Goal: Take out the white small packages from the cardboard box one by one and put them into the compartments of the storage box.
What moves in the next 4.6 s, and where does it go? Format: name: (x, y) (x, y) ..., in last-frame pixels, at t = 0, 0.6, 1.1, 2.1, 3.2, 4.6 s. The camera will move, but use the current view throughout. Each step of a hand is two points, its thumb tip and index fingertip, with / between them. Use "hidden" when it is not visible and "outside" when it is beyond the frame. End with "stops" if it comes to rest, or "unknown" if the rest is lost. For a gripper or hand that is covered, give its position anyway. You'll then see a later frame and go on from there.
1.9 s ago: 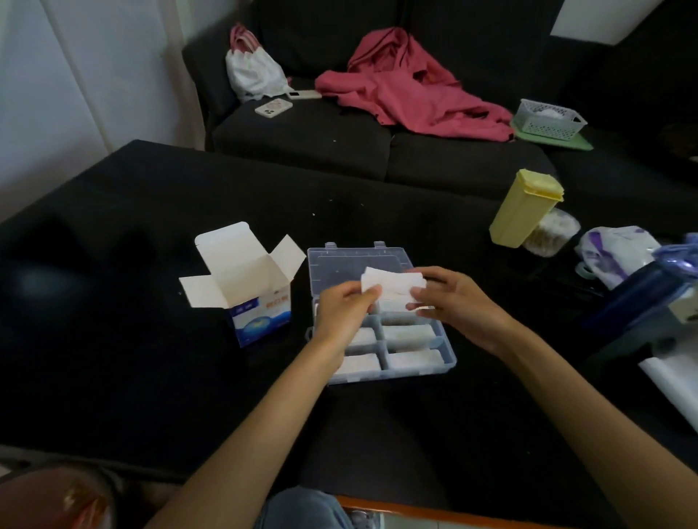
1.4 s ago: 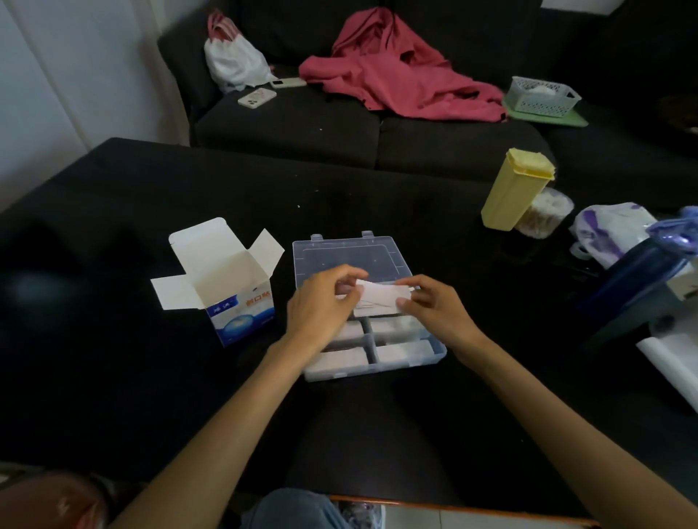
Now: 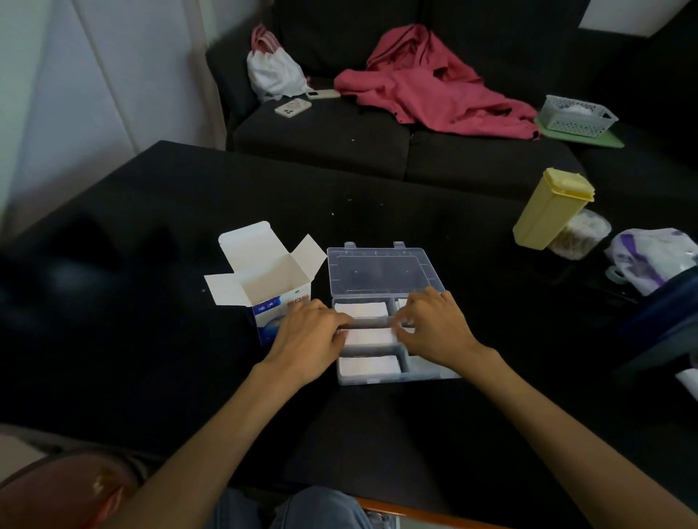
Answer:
blue and white cardboard box: (277, 292) (277, 295) (277, 317) (266, 293) (261, 303) (261, 303)
stack of small white packets: hidden hidden hidden hidden (353, 309) (439, 365)
left hand: (349, 325)/(360, 311) (256, 298)/(252, 283) (240, 303)/(237, 293) (233, 270)/(233, 261) (363, 278)/(362, 251) (421, 350)/(429, 338)
right hand: (390, 318)/(387, 314) (309, 310)/(286, 294) (280, 349)/(269, 334) (260, 295)/(259, 283) (372, 303)/(358, 298) (446, 355)/(439, 341)

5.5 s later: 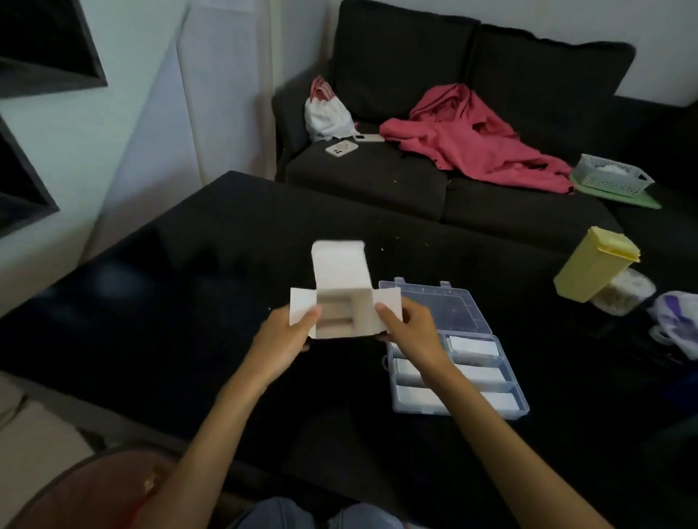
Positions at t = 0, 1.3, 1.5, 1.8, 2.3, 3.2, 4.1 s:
blue and white cardboard box: (344, 310) (354, 293) (346, 299) (354, 312) (347, 320) (345, 319) (353, 331)
left hand: (317, 305)/(320, 296) (336, 273)/(335, 277) (331, 280)/(328, 289) (346, 292)/(344, 302) (337, 301)/(335, 309) (334, 317)/(337, 307) (356, 302)/(350, 268)
right hand: (378, 305)/(376, 299) (402, 279)/(395, 271) (401, 288)/(406, 265) (355, 337)/(346, 315) (349, 335)/(340, 315) (349, 340)/(343, 322) (455, 350)/(446, 339)

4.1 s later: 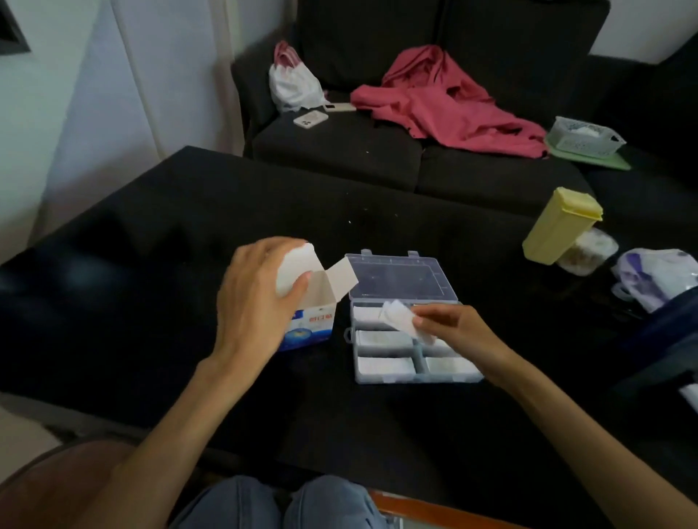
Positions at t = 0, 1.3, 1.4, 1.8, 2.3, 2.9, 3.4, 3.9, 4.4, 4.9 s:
blue and white cardboard box: (309, 305) (303, 304) (303, 304) (303, 304) (300, 303) (319, 321) (315, 312) (316, 304) (304, 300) (295, 303)
stack of small white packets: (406, 321) (387, 366) stops
left hand: (306, 275)/(298, 239) (376, 358)/(384, 337) (376, 358)/(384, 337) (372, 347)/(371, 330) (299, 343)/(274, 278) (291, 324)/(306, 304) (291, 331)/(306, 298) (286, 321)/(303, 290) (275, 307)/(289, 276) (258, 291)/(271, 263)
right hand: (414, 318)/(405, 308) (407, 356)/(409, 350) (408, 356)/(410, 346) (398, 350)/(399, 336) (318, 291)/(304, 286) (339, 341)/(328, 336) (310, 325)/(308, 316) (303, 321)/(300, 308) (310, 316)/(305, 305) (330, 287)/(322, 289)

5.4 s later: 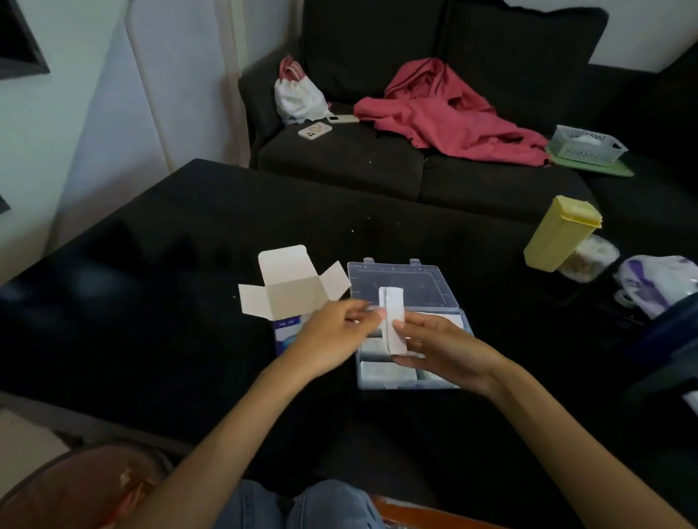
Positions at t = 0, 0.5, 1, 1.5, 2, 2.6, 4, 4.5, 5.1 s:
stack of small white packets: (393, 320) (432, 335) (430, 335) (442, 297) (448, 334) (446, 342) stops
left hand: (386, 309)/(382, 300) (427, 324)/(421, 318) (419, 347)/(426, 316) (427, 286)/(429, 288) (437, 328)/(437, 318) (433, 330)/(435, 319) (426, 331)/(433, 313) (412, 308)/(420, 284) (290, 360)/(274, 305)
right hand: (391, 325)/(376, 319) (433, 334)/(427, 333) (449, 342)/(440, 326) (437, 297)/(436, 274) (458, 330)/(445, 320) (457, 334)/(442, 326) (450, 312)/(456, 318) (463, 292)/(471, 305) (315, 322)/(302, 309)

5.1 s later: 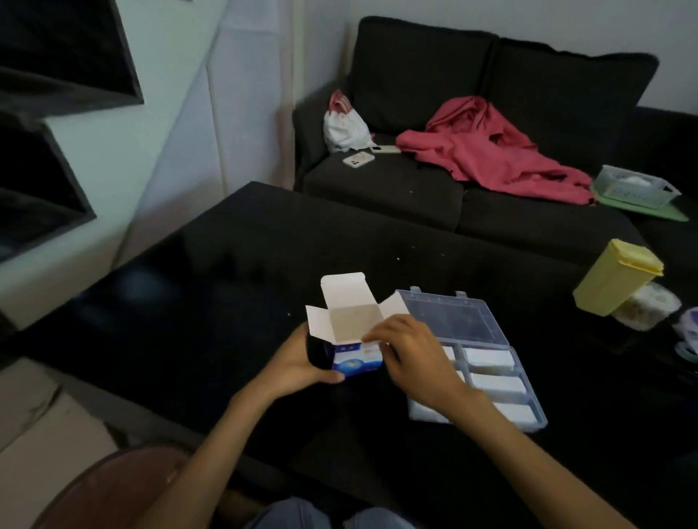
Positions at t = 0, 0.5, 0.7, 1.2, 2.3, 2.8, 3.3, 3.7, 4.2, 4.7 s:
blue and white cardboard box: (354, 336) (369, 338) (361, 313) (380, 303) (388, 345) (389, 352) (384, 351) (364, 339) (372, 325) (371, 329)
stack of small white packets: hidden hidden hidden hidden hidden hidden hidden (420, 339) (449, 326) (469, 345)
left hand: (349, 382)/(331, 326) (361, 366)/(348, 310) (348, 334)/(337, 282) (373, 341)/(358, 269) (376, 382)/(377, 319) (377, 385)/(383, 325) (377, 384)/(381, 323) (356, 372)/(348, 313) (363, 350)/(338, 288) (364, 353)/(344, 307)
right hand: (375, 347)/(362, 333) (383, 352)/(366, 335) (374, 336)/(361, 319) (404, 302)/(398, 261) (366, 370)/(360, 331) (367, 378)/(364, 357) (366, 361)/(360, 335) (420, 337)/(408, 332) (436, 338)/(426, 329) (453, 354)/(445, 348)

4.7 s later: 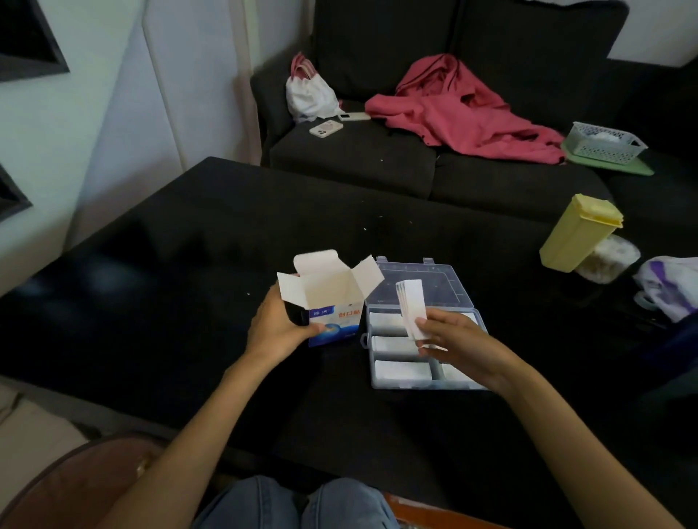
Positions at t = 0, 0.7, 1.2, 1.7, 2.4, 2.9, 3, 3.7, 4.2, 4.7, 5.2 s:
blue and white cardboard box: (332, 302) (336, 285) (336, 285) (336, 285) (336, 285) (336, 285) (336, 285) (332, 286) (344, 246) (344, 272) (358, 295)
stack of small white packets: (413, 310) (453, 313) (495, 352) (488, 367) (490, 367) (490, 367) (490, 367) (490, 367) (490, 367) (490, 367) hidden
left hand: (323, 327)/(300, 282) (421, 312)/(425, 288) (457, 348)/(454, 334) (455, 362)/(461, 347) (457, 360)/(461, 349) (458, 349)/(459, 336) (436, 333)/(436, 326) (298, 275)/(320, 307) (314, 236)/(295, 239) (313, 264)/(322, 276) (325, 269)/(329, 294)
right hand: (411, 320)/(405, 315) (446, 320)/(430, 312) (477, 356)/(470, 345) (475, 363)/(461, 349) (482, 358)/(478, 341) (491, 349)/(489, 338) (487, 331)/(484, 321) (357, 324)/(351, 306) (383, 285)/(380, 264) (355, 290)/(345, 272) (341, 324)/(336, 323)

